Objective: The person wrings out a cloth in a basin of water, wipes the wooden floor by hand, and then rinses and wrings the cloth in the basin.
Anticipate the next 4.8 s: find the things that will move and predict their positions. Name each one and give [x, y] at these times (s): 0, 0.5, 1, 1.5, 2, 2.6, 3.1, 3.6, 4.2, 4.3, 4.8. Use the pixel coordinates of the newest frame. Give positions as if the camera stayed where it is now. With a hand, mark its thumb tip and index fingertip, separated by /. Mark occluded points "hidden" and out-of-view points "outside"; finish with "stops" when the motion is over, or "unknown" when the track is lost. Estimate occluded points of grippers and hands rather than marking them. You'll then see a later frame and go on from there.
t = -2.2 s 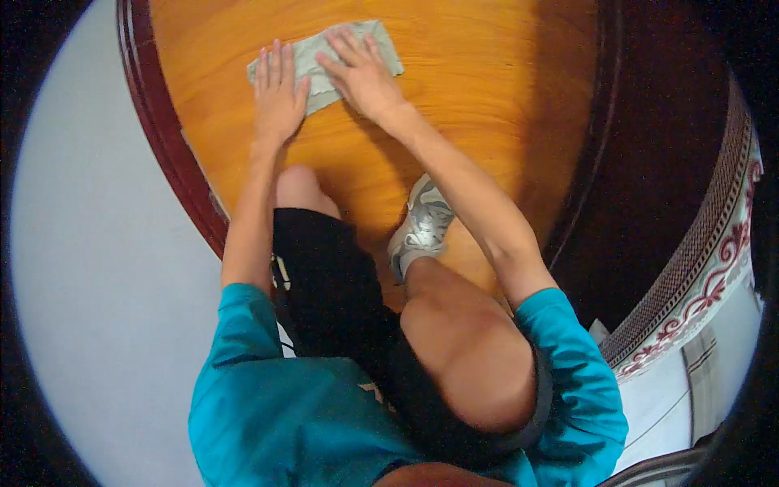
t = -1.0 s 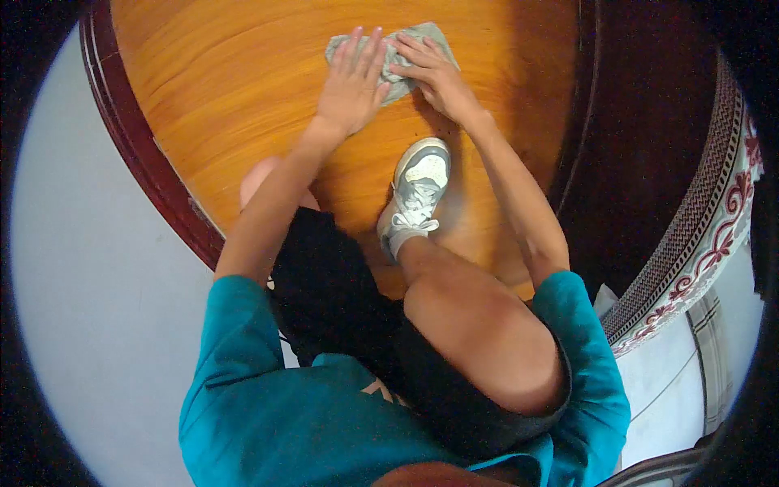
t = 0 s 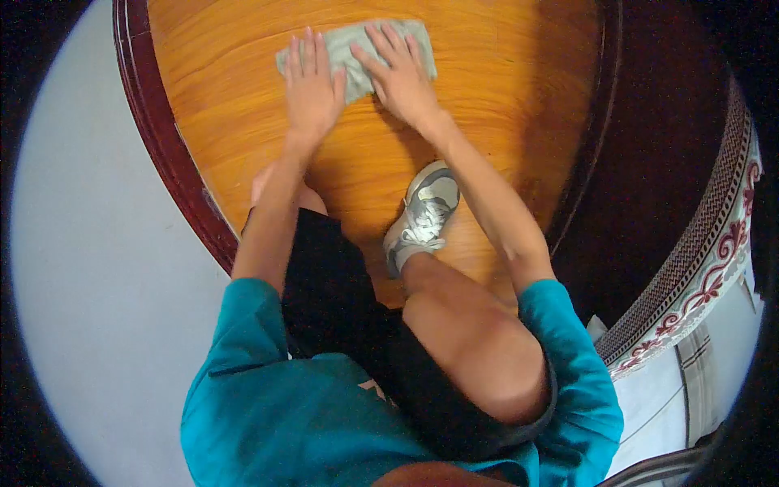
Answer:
light gray-green cleaning cloth: [353, 61] [350, 85] [363, 77] [418, 23] [388, 78] [298, 117] [242, 165] [254, 159] [378, 108] [400, 96] [467, 126]
left hand: [344, 68]/[319, 34] [347, 95]/[330, 60] [361, 90]/[348, 60] [413, 36]/[409, 1] [385, 93]/[383, 61] [303, 128]/[281, 102] [249, 180]/[227, 165] [266, 177]/[246, 155] [401, 139]/[369, 107] [421, 130]/[392, 95] [457, 142]/[469, 113]
right hand: [374, 74]/[352, 49] [365, 105]/[346, 77] [377, 110]/[360, 81] [437, 48]/[415, 17] [406, 104]/[387, 71] [323, 131]/[294, 113] [255, 176]/[237, 171] [269, 171]/[255, 168] [397, 125]/[383, 119] [420, 115]/[407, 108] [476, 151]/[469, 128]

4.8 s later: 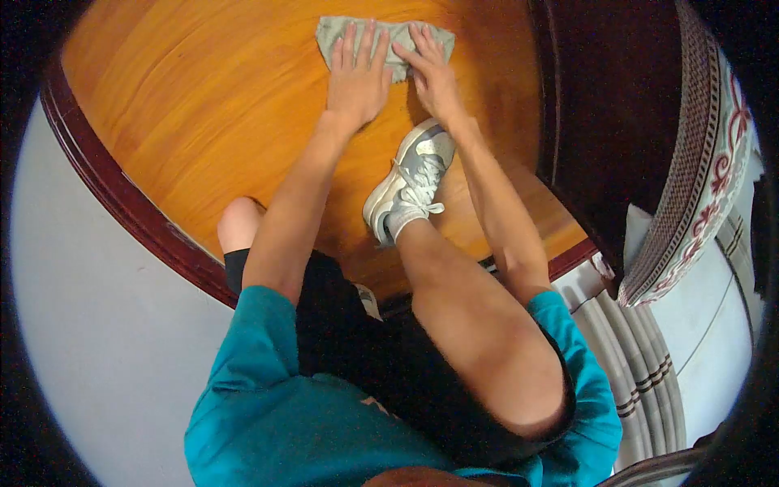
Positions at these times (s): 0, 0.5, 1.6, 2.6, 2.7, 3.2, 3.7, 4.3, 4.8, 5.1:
light gray-green cleaning cloth: [389, 47] [359, 62] [290, 132] [358, 83] [330, 59] [404, 21] [388, 82] [256, 107] [300, 107] [367, 14]
left hand: [388, 69]/[385, 33] [354, 76]/[345, 40] [322, 150]/[292, 136] [364, 109]/[356, 74] [335, 79]/[316, 47] [397, 33]/outside [379, 102]/[384, 67] [266, 121]/[231, 107] [324, 123]/[289, 104] [370, 31]/outside
right hand: [413, 70]/[391, 47] [380, 71]/[367, 51] [308, 142]/[293, 136] [372, 96]/[363, 85] [347, 70]/[336, 59] [418, 38]/[412, 20] [402, 95]/[398, 82] [282, 107]/[270, 101] [325, 115]/[308, 106] [381, 28]/[371, 14]

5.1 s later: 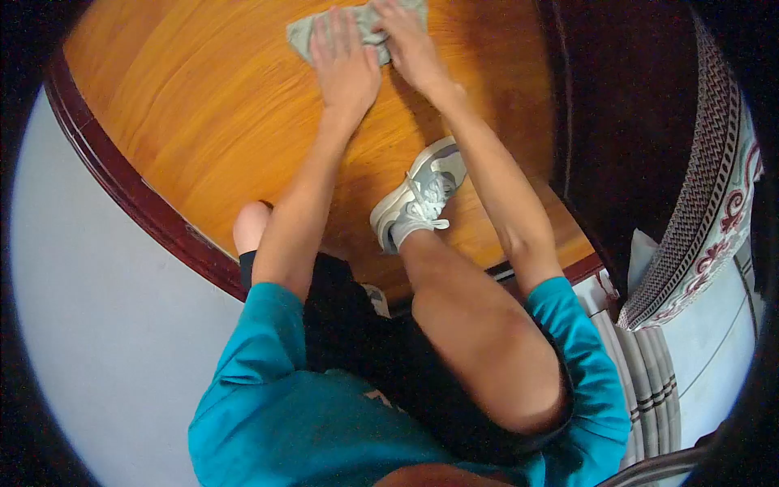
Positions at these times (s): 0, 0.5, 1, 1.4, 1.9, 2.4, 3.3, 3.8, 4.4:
light gray-green cleaning cloth: [364, 27] [404, 110] [307, 56] [207, 85] [278, 141] [325, 69] [382, 78] [336, 127] [287, 128]
left hand: [369, 43]/[344, 12] [395, 128]/[413, 98] [303, 69]/[293, 36] [213, 92]/[188, 71] [294, 151]/[261, 142] [345, 86]/[307, 64] [374, 95]/[380, 59] [339, 144]/[327, 114] [220, 206]/[195, 153]
right hand: [379, 41]/[368, 26] [421, 134]/[421, 126] [329, 68]/[322, 56] [229, 84]/[207, 75] [305, 156]/[281, 148] [349, 87]/[331, 74] [394, 96]/[387, 79] [357, 134]/[349, 124] [446, 136]/[340, 28]

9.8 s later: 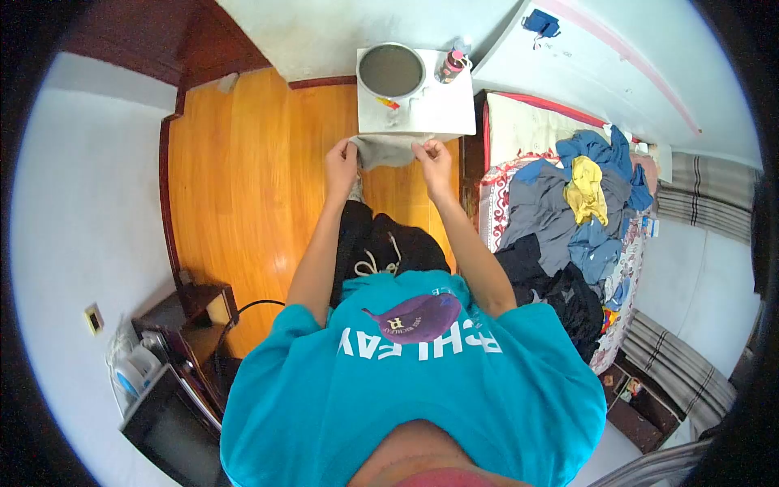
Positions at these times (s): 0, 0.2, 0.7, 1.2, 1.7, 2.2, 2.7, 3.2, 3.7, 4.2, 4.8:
light gray-green cleaning cloth: [386, 150] [378, 120] [388, 84] [388, 72] [390, 79] [391, 58] [387, 63] [384, 68] [384, 68] [388, 67] [393, 65]
left hand: [352, 142]/[357, 140] [350, 110]/[356, 109] [371, 78]/[369, 79] [382, 84]/[379, 70] [384, 80]/[383, 76] [386, 57]/[393, 66] [387, 63]/[393, 71] [378, 74]/[370, 76] [380, 66]/[374, 68] [383, 62]/[391, 69] [387, 60]/[391, 70]
right hand: [414, 144]/[421, 149] [406, 113]/[414, 118] [400, 83]/[408, 81] [392, 85]/[393, 72] [398, 81]/[397, 72] [392, 58]/[394, 54] [391, 56]/[395, 62] [395, 71]/[399, 63] [390, 75]/[392, 72] [385, 64]/[390, 66] [395, 61]/[394, 70]

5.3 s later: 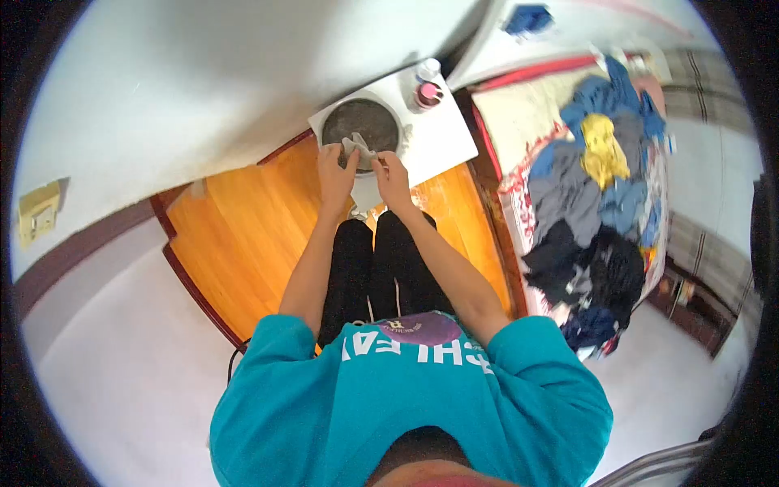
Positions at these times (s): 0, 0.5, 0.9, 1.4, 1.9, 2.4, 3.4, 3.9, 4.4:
light gray-green cleaning cloth: [359, 151] [459, 256] [498, 351] [498, 408] [514, 418] [513, 421] [528, 429] [551, 424] [569, 413]
left hand: [355, 148]/[340, 141] [458, 246]/[460, 245] [499, 351]/[485, 344] [498, 409]/[490, 408] [513, 420]/[507, 416] [519, 419]/[515, 416] [534, 427]/[535, 426] [554, 423]/[554, 421] [571, 408]/[572, 405]
right hand: [373, 161]/[376, 158] [468, 262]/[470, 258] [496, 361]/[495, 356] [498, 415]/[493, 411] [514, 425]/[511, 421] [513, 429]/[511, 429] [520, 432]/[524, 433] [547, 426]/[547, 427] [563, 420]/[565, 421]

